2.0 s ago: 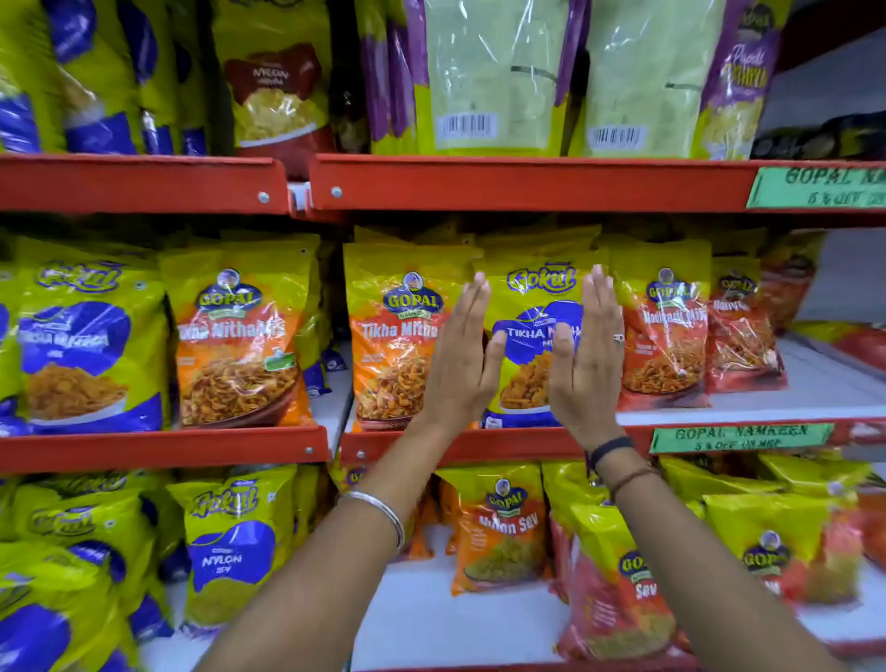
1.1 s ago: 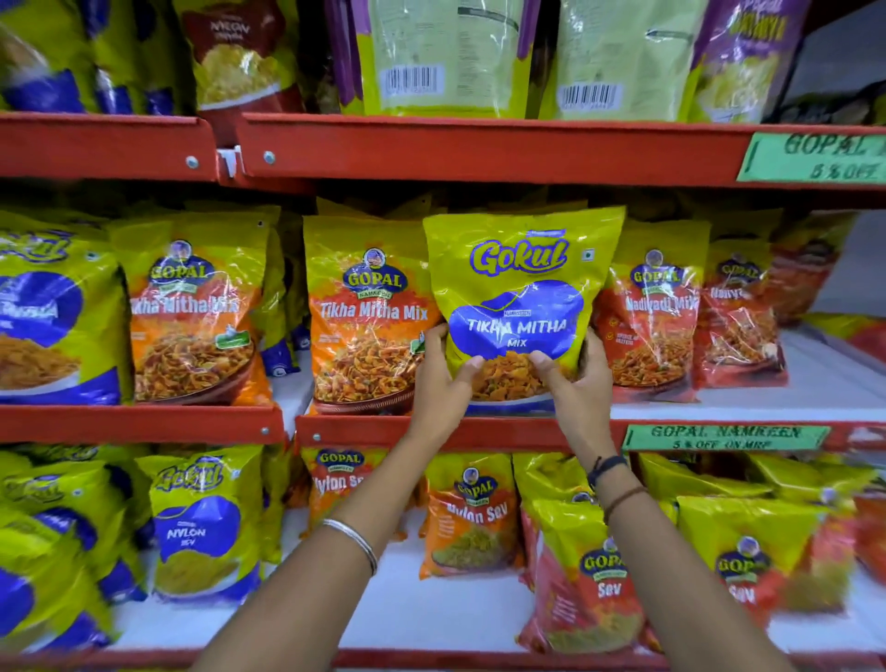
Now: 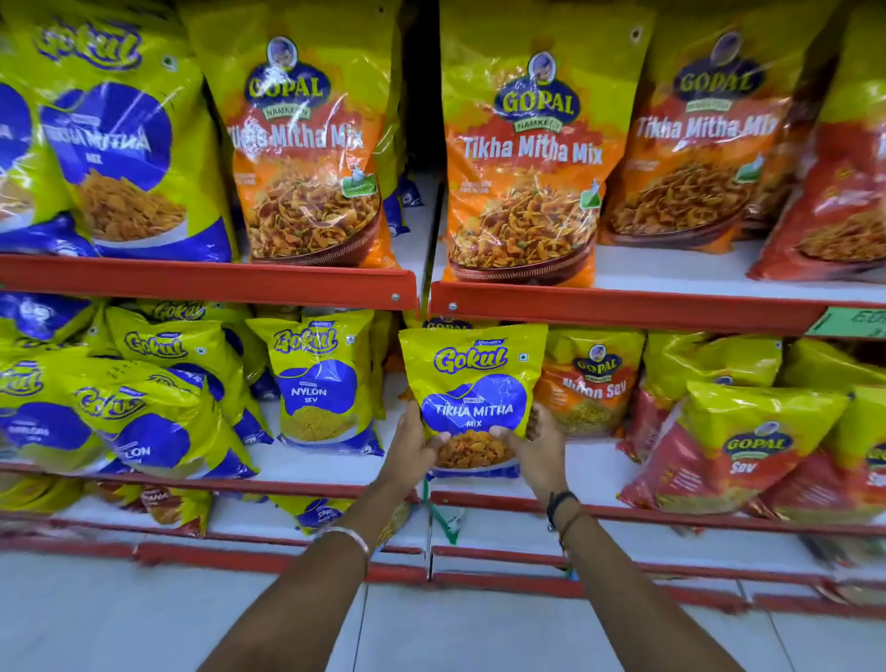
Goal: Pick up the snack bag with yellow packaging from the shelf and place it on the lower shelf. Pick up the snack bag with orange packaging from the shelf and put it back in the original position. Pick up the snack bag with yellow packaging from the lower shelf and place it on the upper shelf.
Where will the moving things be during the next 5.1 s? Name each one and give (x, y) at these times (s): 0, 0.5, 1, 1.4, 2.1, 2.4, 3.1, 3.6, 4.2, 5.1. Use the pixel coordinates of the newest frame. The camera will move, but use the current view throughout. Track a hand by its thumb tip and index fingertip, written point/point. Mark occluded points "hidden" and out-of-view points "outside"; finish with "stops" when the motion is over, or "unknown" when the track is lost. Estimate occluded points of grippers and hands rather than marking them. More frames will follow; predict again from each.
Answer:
orange Gopal Tikha Mitha Mix bag: (302, 136) (302, 136) (302, 136) (304, 135) (396, 254) (405, 278) (586, 184) (767, 138) (724, 163) (724, 163)
left hand: (450, 431)/(432, 404) (445, 410)/(425, 391) (293, 192)/(252, 161) (283, 209)/(255, 185) (356, 328)/(321, 292) (370, 347)/(337, 314) (552, 275)/(504, 234) (731, 221)/(660, 175) (658, 263)/(642, 217) (443, 439)/(433, 418)
right hand: (492, 432)/(514, 408) (497, 400)/(526, 385) (365, 198)/(399, 157) (317, 219)/(377, 178) (431, 350)/(453, 302) (430, 368)/(473, 317) (618, 292)/(647, 247) (778, 242)/(812, 196) (750, 269)/(783, 227) (485, 432)/(507, 405)

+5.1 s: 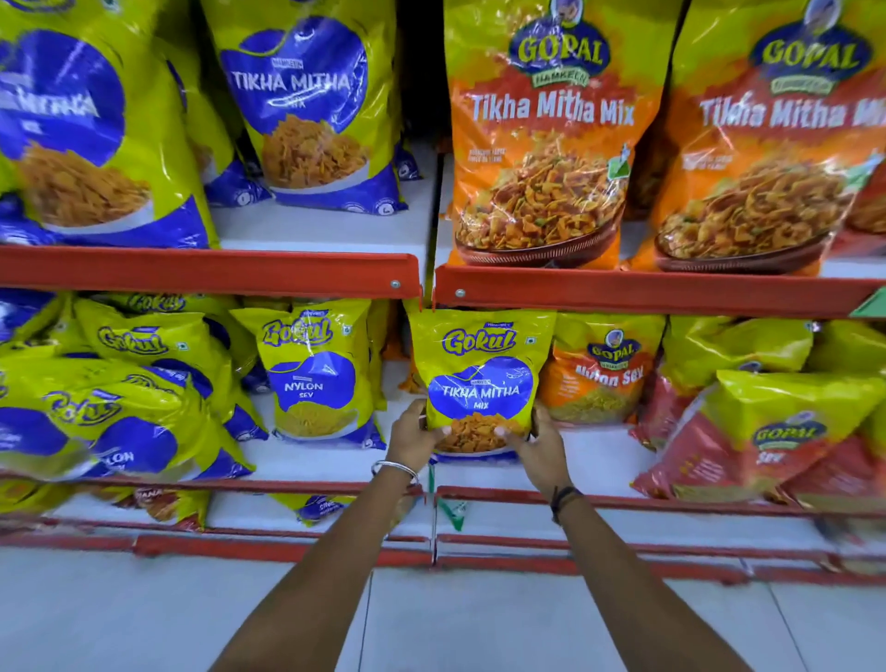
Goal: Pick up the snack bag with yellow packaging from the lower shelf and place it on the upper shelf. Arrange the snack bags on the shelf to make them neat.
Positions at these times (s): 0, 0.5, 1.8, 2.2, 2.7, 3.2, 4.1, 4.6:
yellow and blue Gokul Tikha Mitha Mix bag: (479, 385) (439, 382) (292, 85) (297, 114) (312, 122) (296, 109) (300, 116) (300, 116)
left hand: (449, 432)/(438, 410) (396, 439)/(387, 413) (240, 170)/(219, 134) (229, 111)/(216, 91) (185, 2)/(189, 24) (293, 133)/(287, 63) (545, 159)/(532, 85) (696, 47)/(673, 31)
right hand: (496, 426)/(516, 395) (457, 449)/(482, 407) (325, 171)/(370, 130) (336, 101)/(394, 99) outside/(392, 23) (312, 119)/(318, 53) (589, 137)/(612, 72) outside

